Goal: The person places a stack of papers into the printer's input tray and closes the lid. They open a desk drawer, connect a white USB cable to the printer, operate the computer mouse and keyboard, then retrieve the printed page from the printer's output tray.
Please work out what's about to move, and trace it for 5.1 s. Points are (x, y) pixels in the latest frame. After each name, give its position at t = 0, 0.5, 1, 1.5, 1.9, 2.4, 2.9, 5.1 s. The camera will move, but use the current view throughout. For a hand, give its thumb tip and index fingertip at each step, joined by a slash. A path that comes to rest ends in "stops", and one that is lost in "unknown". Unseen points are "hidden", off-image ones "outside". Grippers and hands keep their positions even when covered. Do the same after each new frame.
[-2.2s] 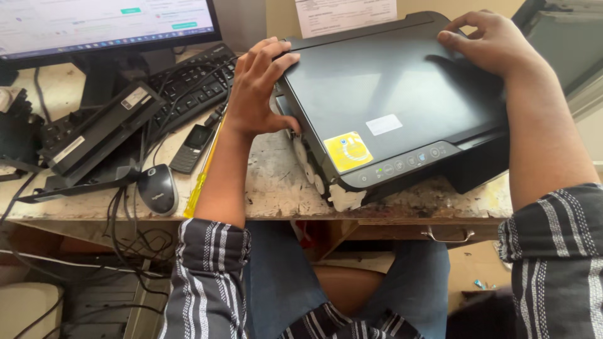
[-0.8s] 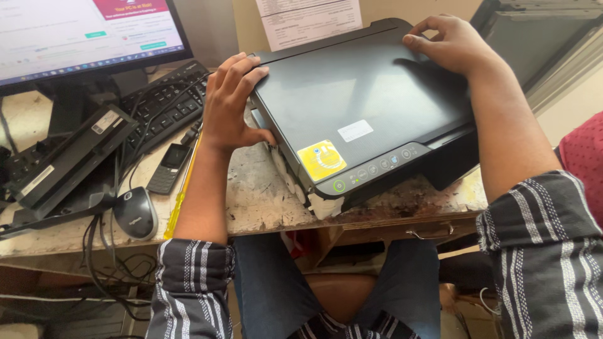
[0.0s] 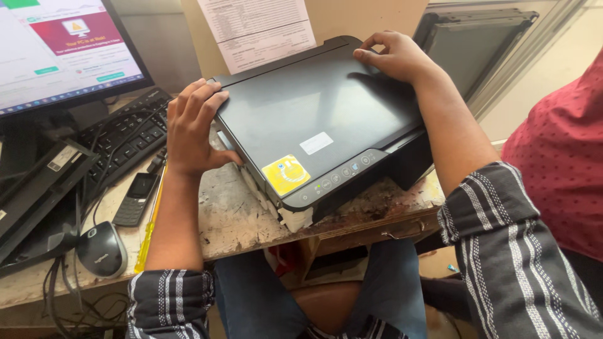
wooden desk drawer: (382, 234) (382, 234) (382, 234) (382, 234) (382, 234) (382, 234) (327, 251) outside
black printer lid with yellow sticker: (316, 121) (316, 121) (316, 121) (316, 121) (316, 121) (242, 121) (263, 118) hidden
left hand: (251, 157)/(223, 94) (196, 173)/(171, 104) (131, 157)/(133, 109) (133, 237)/(102, 217) (129, 227)/(98, 208) (171, 204)/(139, 159) (174, 193)/(143, 148) unknown
right hand: (357, 56)/(365, 49) (327, 47)/(341, 48) (384, 81)/(379, 111) (319, 199)/(323, 216) (311, 194)/(319, 214) (318, 192)/(326, 209) (329, 262)/(339, 260) (465, 321)/(454, 322)

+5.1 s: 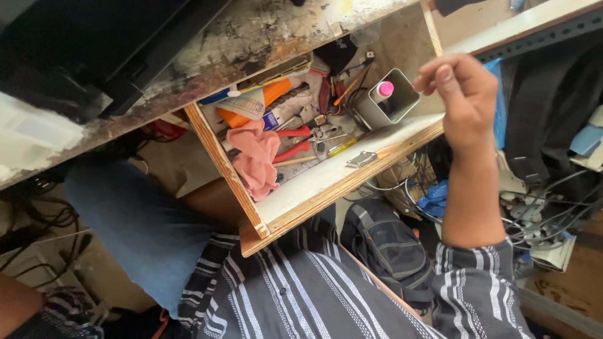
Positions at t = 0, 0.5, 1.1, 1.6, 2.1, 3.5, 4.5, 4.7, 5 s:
wooden desk drawer: (325, 151) (339, 123) (325, 93) stops
right hand: (439, 67)/(422, 73) (409, 64)/(400, 70) (316, 9)/outside (39, 126)/(22, 84) (87, 136)/(53, 90) outside outside outside outside

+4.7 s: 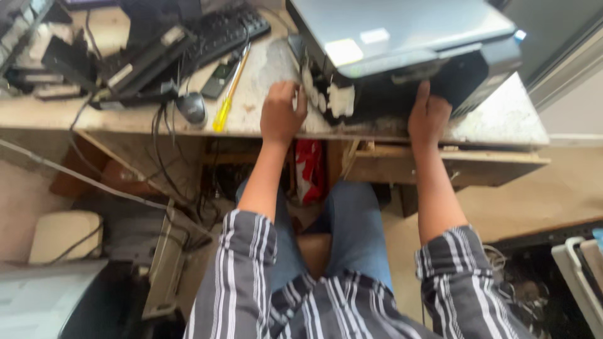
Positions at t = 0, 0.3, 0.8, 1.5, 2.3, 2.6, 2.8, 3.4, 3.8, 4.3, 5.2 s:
left hand: (301, 88)/(298, 89) (295, 88)/(293, 88) (300, 87)/(294, 83) (304, 89)/(287, 63) (249, 66)/(259, 44) (235, 64)/(265, 48) (207, 65)/(256, 48) (182, 75)/(233, 43) (219, 59)/(253, 55) (285, 71)/(283, 72) (280, 67)/(279, 70)
right hand: (426, 74)/(420, 101) (428, 77)/(423, 104) (420, 77)/(418, 104) (407, 93)/(410, 117) (407, 95)/(408, 117) (408, 95)/(406, 118) (409, 94)/(406, 117) (410, 94)/(405, 118) (410, 95)/(405, 118) (409, 95)/(407, 117) (406, 114)/(398, 137)

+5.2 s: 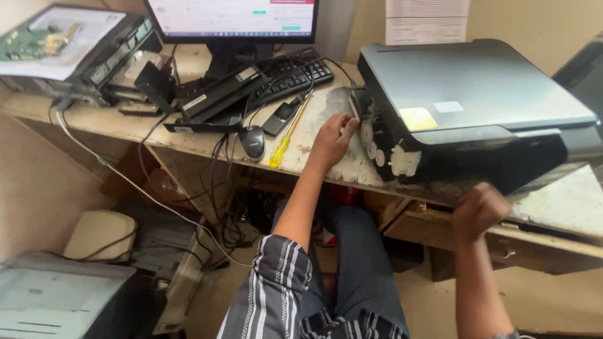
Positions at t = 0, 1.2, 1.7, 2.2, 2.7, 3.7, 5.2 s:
white USB cable: (160, 204) (160, 204) (160, 204) (168, 244) (177, 188) (152, 140) (172, 212)
left hand: (357, 119)/(353, 121) (294, 123)/(299, 123) (81, 182)/(75, 195) (140, 226)/(143, 227) (136, 200)/(143, 194) (45, 112)/(47, 105) (299, 168)/(301, 176)
right hand: (472, 181)/(460, 201) (322, 151)/(322, 173) (318, 158)/(316, 174) (306, 164)/(307, 180) (175, 218)/(170, 198) (152, 224)/(143, 218) (314, 189)/(313, 169)

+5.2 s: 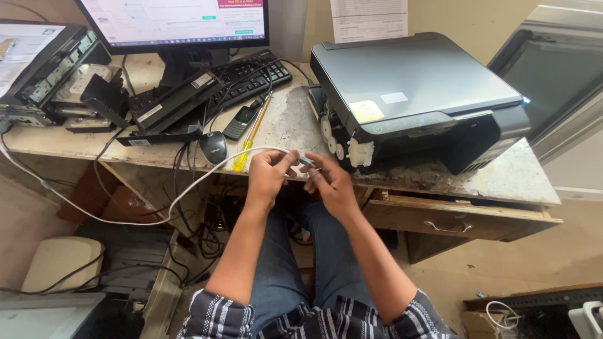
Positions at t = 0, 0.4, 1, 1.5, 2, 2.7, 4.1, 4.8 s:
white USB cable: (170, 215) (179, 240) (183, 238) (178, 236) (193, 227) (195, 225) (215, 222) (215, 222)
black and grey computer mouse: (214, 147) (214, 147) (214, 147) (214, 147) (214, 147) (214, 147) (215, 137) (240, 144)
black plastic printer side cover: (158, 137) (158, 137) (158, 137) (158, 137) (158, 137) (158, 137) (167, 126) (151, 130)
left hand: (297, 153)/(298, 161) (299, 150)/(303, 158) (302, 149)/(304, 152) (309, 101)/(309, 104) (329, 80)/(330, 83) (334, 84)/(336, 91) (189, 121)/(183, 138) (167, 123)/(163, 135)
right hand: (311, 172)/(307, 154) (314, 163)/(314, 155) (309, 158)/(310, 154) (325, 177)/(326, 177) (371, 167)/(390, 155) (392, 155)/(396, 152) (203, 153)/(215, 116) (233, 154)/(234, 126)

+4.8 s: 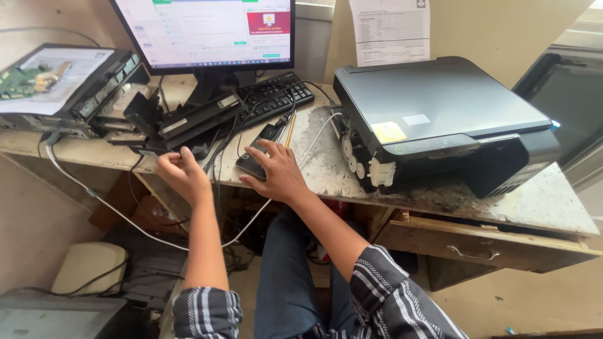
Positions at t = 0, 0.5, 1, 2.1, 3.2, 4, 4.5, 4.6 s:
left hand: (184, 144)/(180, 156) (307, 140)/(302, 133) (325, 152)/(323, 144) (330, 134)/(322, 127) (340, 145)/(328, 134) (339, 143)/(324, 119) stops
right hand: (245, 176)/(248, 148) (401, 218)/(408, 209) (334, 213)/(343, 216) (541, 161)/(521, 164) (548, 152)/(508, 152) (548, 153)/(507, 160) stops

